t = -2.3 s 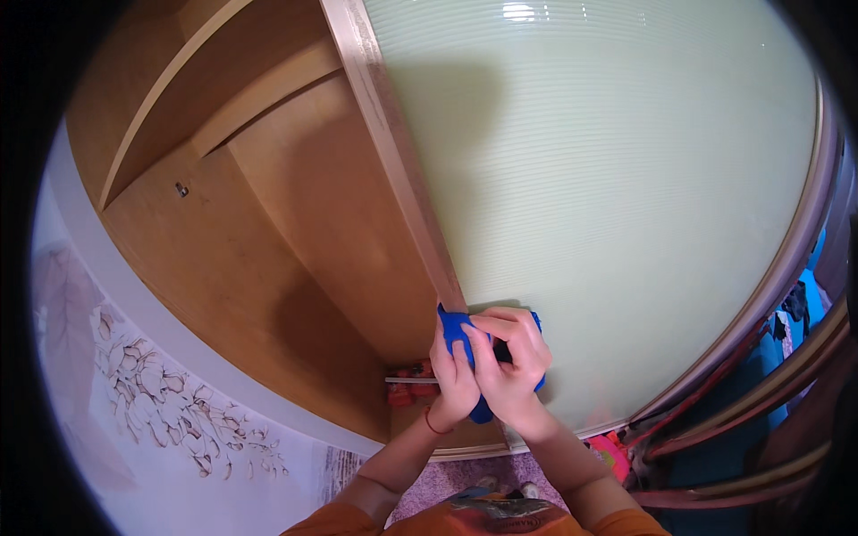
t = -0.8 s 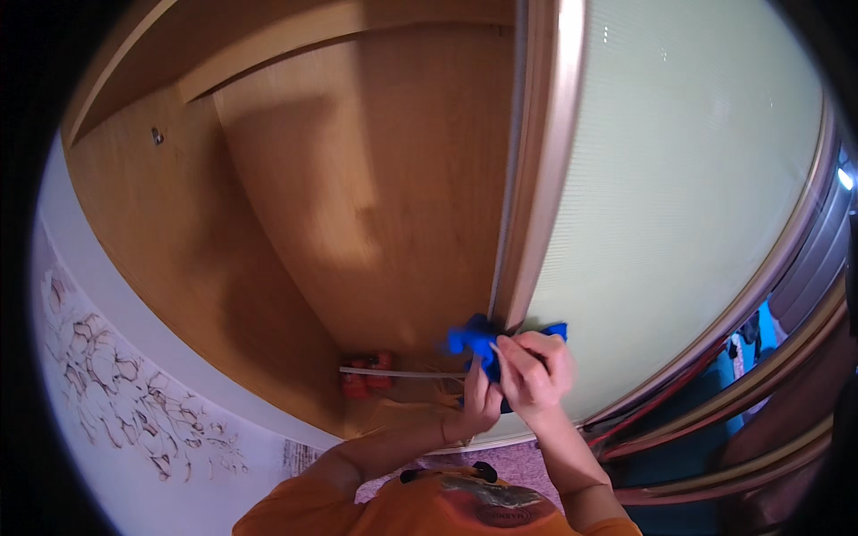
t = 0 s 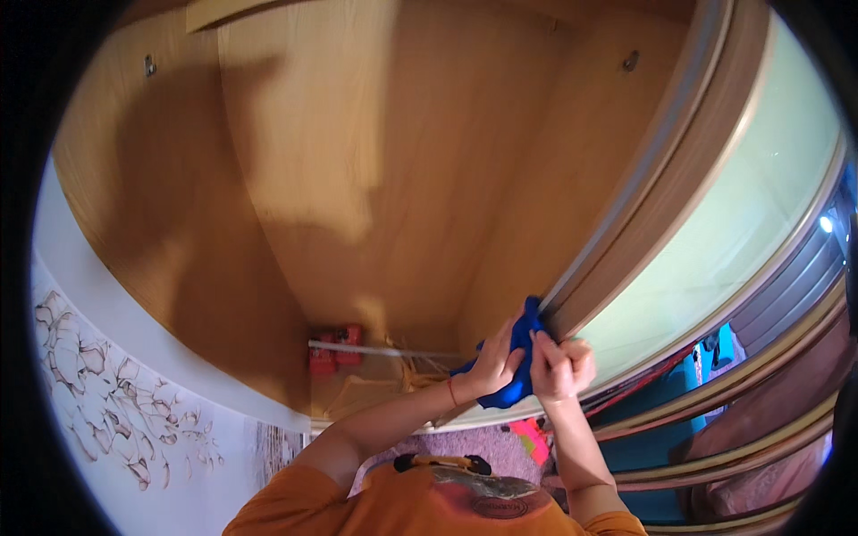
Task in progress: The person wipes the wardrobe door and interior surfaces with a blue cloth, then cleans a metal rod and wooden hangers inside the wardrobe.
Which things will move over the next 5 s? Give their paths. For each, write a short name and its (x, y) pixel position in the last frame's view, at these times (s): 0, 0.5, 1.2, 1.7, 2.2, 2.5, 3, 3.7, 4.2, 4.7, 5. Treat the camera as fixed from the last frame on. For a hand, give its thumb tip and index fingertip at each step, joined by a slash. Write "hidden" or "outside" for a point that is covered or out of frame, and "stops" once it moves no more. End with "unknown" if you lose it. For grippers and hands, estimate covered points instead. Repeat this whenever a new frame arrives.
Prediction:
blue cloth: (520, 354) (454, 412) (398, 421) (389, 418) (354, 437) (339, 442) (338, 436) (358, 396) (338, 344) (411, 320) (382, 330)
pale green sliding wardrobe door: (731, 221) (620, 338) stops
metal closet rod: (386, 351) (386, 351) (386, 351) (386, 351) (386, 351) (358, 309) (356, 289) (371, 306) (352, 326) (336, 351) (310, 348)
left hand: (526, 348)/(521, 308) (462, 429)/(455, 390) (439, 441)/(438, 432) (427, 452)/(430, 438) (318, 367)/(322, 369) (313, 350)/(317, 354) (307, 341)/(310, 344) (358, 341)/(361, 345) (301, 377)/(307, 387) (242, 423)/(247, 426) (260, 408)/(267, 418)
right hand: (540, 336)/(542, 340) (455, 435)/(457, 431) (440, 445)/(446, 442) (370, 413)/(371, 403) (340, 430)/(339, 420) (324, 437)/(324, 431) (324, 431)/(325, 427) (346, 390)/(342, 383) (370, 336)/(338, 335) (430, 294)/(405, 303) (371, 324)/(361, 329)

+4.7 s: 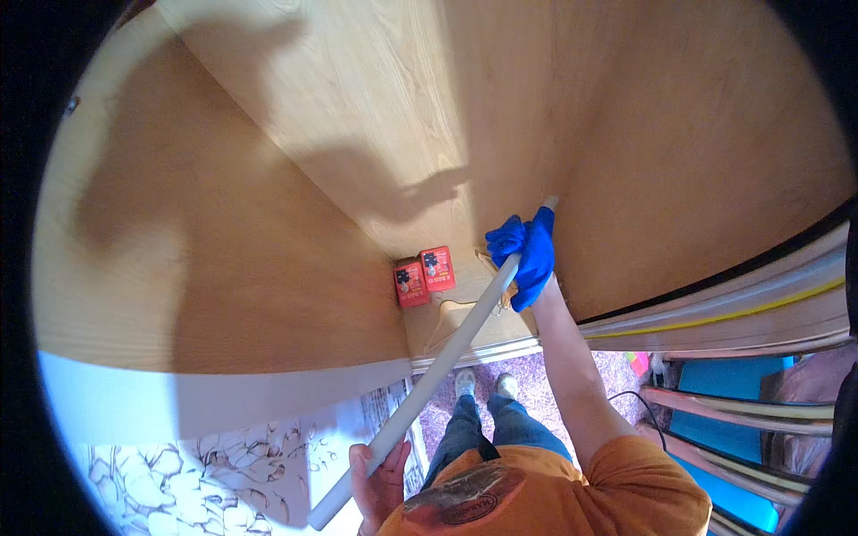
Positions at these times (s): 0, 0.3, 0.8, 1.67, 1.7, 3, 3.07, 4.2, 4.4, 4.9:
blue cloth: (530, 255) (508, 285) (559, 244) (495, 245) (486, 254) (447, 283) (451, 285) (473, 240) (499, 225) (441, 272)
metal closet rod: (463, 338) (439, 354) (443, 365) (452, 305) (448, 312) (426, 360) (425, 368) (455, 308) (459, 304) (434, 322)
left hand: (361, 457)/(366, 455) (380, 438)/(389, 440) (315, 473)/(345, 469) (371, 443)/(403, 439) (373, 440)/(400, 432) (431, 383)/(420, 372) (433, 383)/(421, 373) (443, 404)/(426, 396) (444, 406)/(431, 399) (394, 400)/(421, 434)
right hand: (546, 218)/(520, 235) (496, 284)/(476, 284) (571, 202)/(550, 218) (500, 216)/(479, 225) (490, 227)/(470, 235) (426, 303)/(431, 273) (423, 300)/(432, 270) (487, 184)/(476, 187) (513, 163)/(481, 197) (454, 196)/(430, 199)

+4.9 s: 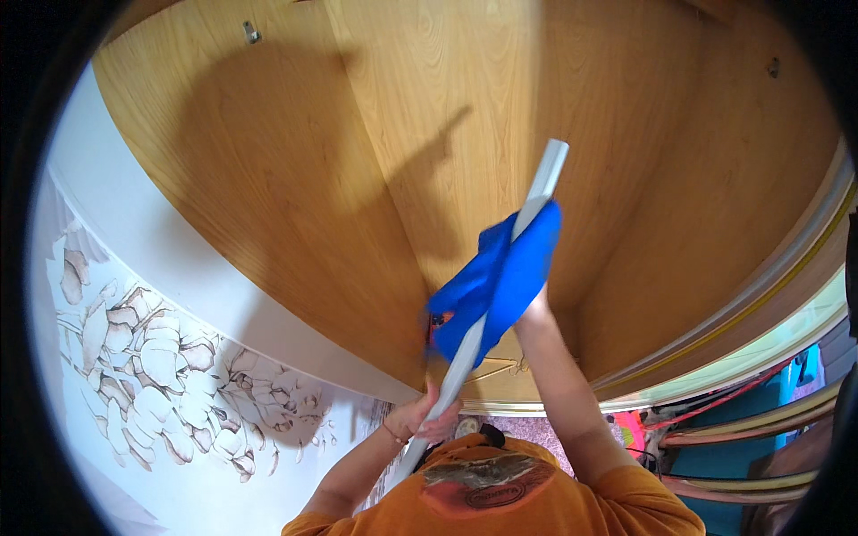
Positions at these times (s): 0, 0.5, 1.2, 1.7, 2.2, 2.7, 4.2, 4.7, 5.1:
blue cloth: (501, 281) (441, 339) (450, 324) (444, 380) (500, 314) (533, 304) (610, 233) (613, 161) (632, 140)
metal closet rod: (477, 332) (474, 263) (484, 257) (346, 326) (374, 379) (404, 380) (497, 127) (513, 45) (538, 35)
left hand: (430, 381)/(440, 419) (418, 363)/(417, 404) (451, 356)/(453, 367) (391, 325)/(407, 341) (162, 445)/(196, 459) (148, 467)/(188, 482) (428, 79)/(461, 98) outside/(431, 11) outside/(438, 2)
right hand: (523, 232)/(507, 231) (444, 308)/(444, 301) (453, 307)/(456, 289) (429, 370)/(439, 348) (481, 339)/(496, 312) (564, 269)/(547, 284) (653, 188)/(624, 180) (658, 114)/(622, 93) (681, 84)/(647, 76)

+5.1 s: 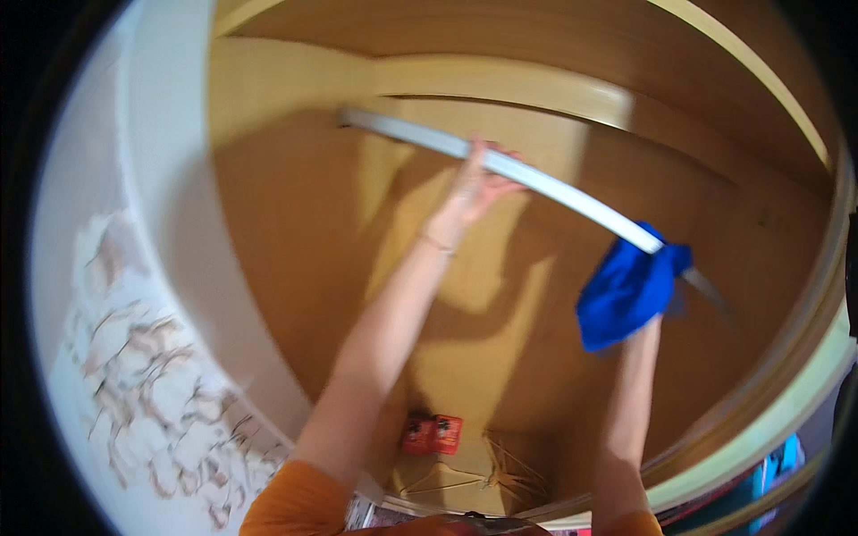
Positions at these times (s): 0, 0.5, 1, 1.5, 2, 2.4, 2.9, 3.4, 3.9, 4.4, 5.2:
blue cloth: (627, 289) (638, 221) (635, 218) (637, 213) (650, 215) (649, 217) (645, 256) (521, 177) (709, 239) (590, 412) (507, 506)
metal closet rod: (570, 197) (578, 151) (577, 144) (576, 141) (561, 128) (558, 127) (576, 130) (558, 126) (563, 125) hidden hidden
left hand: (471, 133)/(494, 147) (439, 121)/(467, 121) (450, 109)/(475, 113) (453, 110)/(477, 112) (481, 99)/(507, 106) (477, 101)/(501, 104) (479, 101)/(500, 101) (472, 102)/(492, 104) (472, 100)/(489, 100) unknown
right hand: (672, 241)/(647, 236) (682, 160)/(654, 169) (673, 158)/(642, 158) (678, 164)/(640, 156) (687, 163)/(656, 157) (679, 162)/(654, 160) (675, 203)/(654, 206) (573, 134)/(571, 137) (714, 196)/(705, 199) (630, 374)/(607, 375) (516, 514)/(511, 512)

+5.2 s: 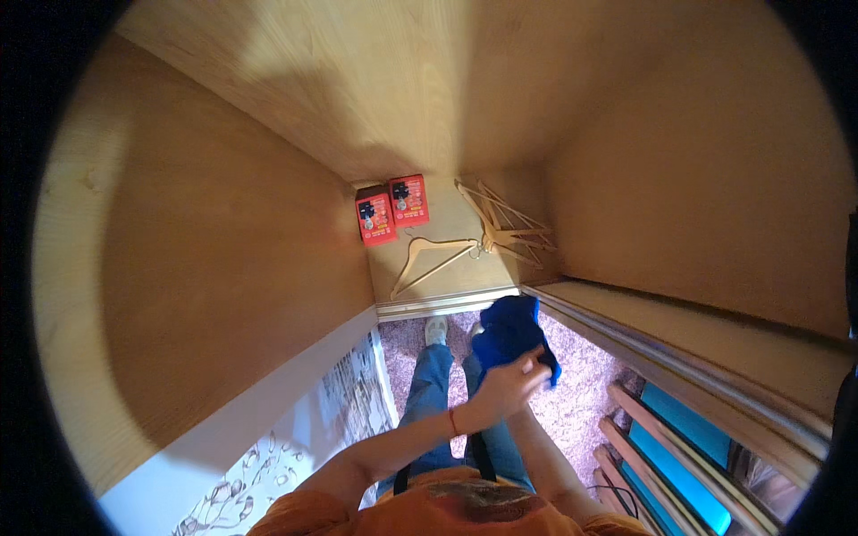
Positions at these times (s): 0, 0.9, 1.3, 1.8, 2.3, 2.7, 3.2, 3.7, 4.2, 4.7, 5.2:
blue cloth: (512, 335) (496, 350) (506, 353) (514, 350) (536, 351) (581, 317) (531, 388) (655, 388) (621, 388) (615, 364) (649, 362)
wooden hanger: (425, 255) (425, 255) (426, 257) (422, 281) (469, 307) (515, 456) outside outside outside hidden outside
left hand: (540, 387)/(540, 373) (406, 277)/(401, 274) (413, 282)/(407, 272) (418, 310)/(416, 302) (446, 334)/(446, 321) (460, 415)/(479, 392) (446, 480)/(454, 473) (348, 494)/(355, 482) (340, 530)/(333, 526) outside/(326, 525) (340, 499)/(353, 489)
right hand: (526, 350)/(520, 343) (513, 359)/(513, 357) (506, 366)/(508, 362) (505, 364)/(508, 356) (525, 357)/(533, 346) (553, 303)/(562, 283) (486, 379)/(504, 348) (642, 354)/(655, 292) (607, 390)/(631, 319) (600, 371)/(648, 300) (687, 300)/(663, 307)

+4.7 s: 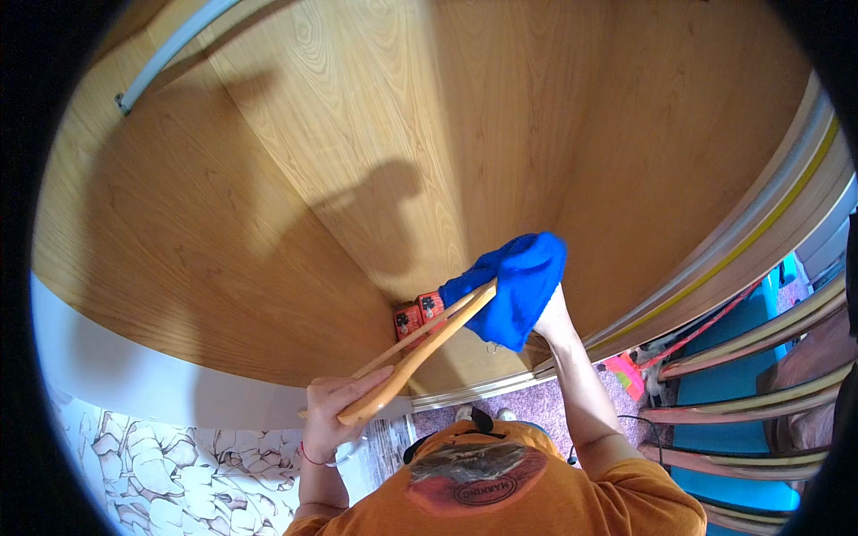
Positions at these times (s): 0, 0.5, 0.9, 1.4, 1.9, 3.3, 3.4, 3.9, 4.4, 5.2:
blue cloth: (516, 287) (539, 287) (473, 328) (465, 319) (467, 319) (555, 315) (559, 315) (524, 336) (485, 336) (492, 301)
wooden hanger: (394, 375) (395, 355) (394, 312) (361, 268) (355, 254) (380, 353) (383, 359) (432, 323) (412, 293) (466, 300)
left hand: (384, 403)/(381, 369) (390, 374)/(397, 377) (392, 328)/(400, 344) (345, 282)/(371, 287) (332, 262)/(347, 249) (388, 372)/(336, 345) (402, 377)/(348, 351) (422, 337)/(426, 328) (382, 299)/(398, 291) (443, 313)/(462, 315)
right hand: (506, 286)/(520, 257) (538, 251)/(528, 257) (440, 309)/(450, 308) (441, 301)/(451, 296) (424, 317)/(438, 306) (528, 315)/(531, 320) (533, 309)/(535, 315) (535, 291)/(532, 291) (489, 316)/(490, 306) (495, 284)/(489, 270)

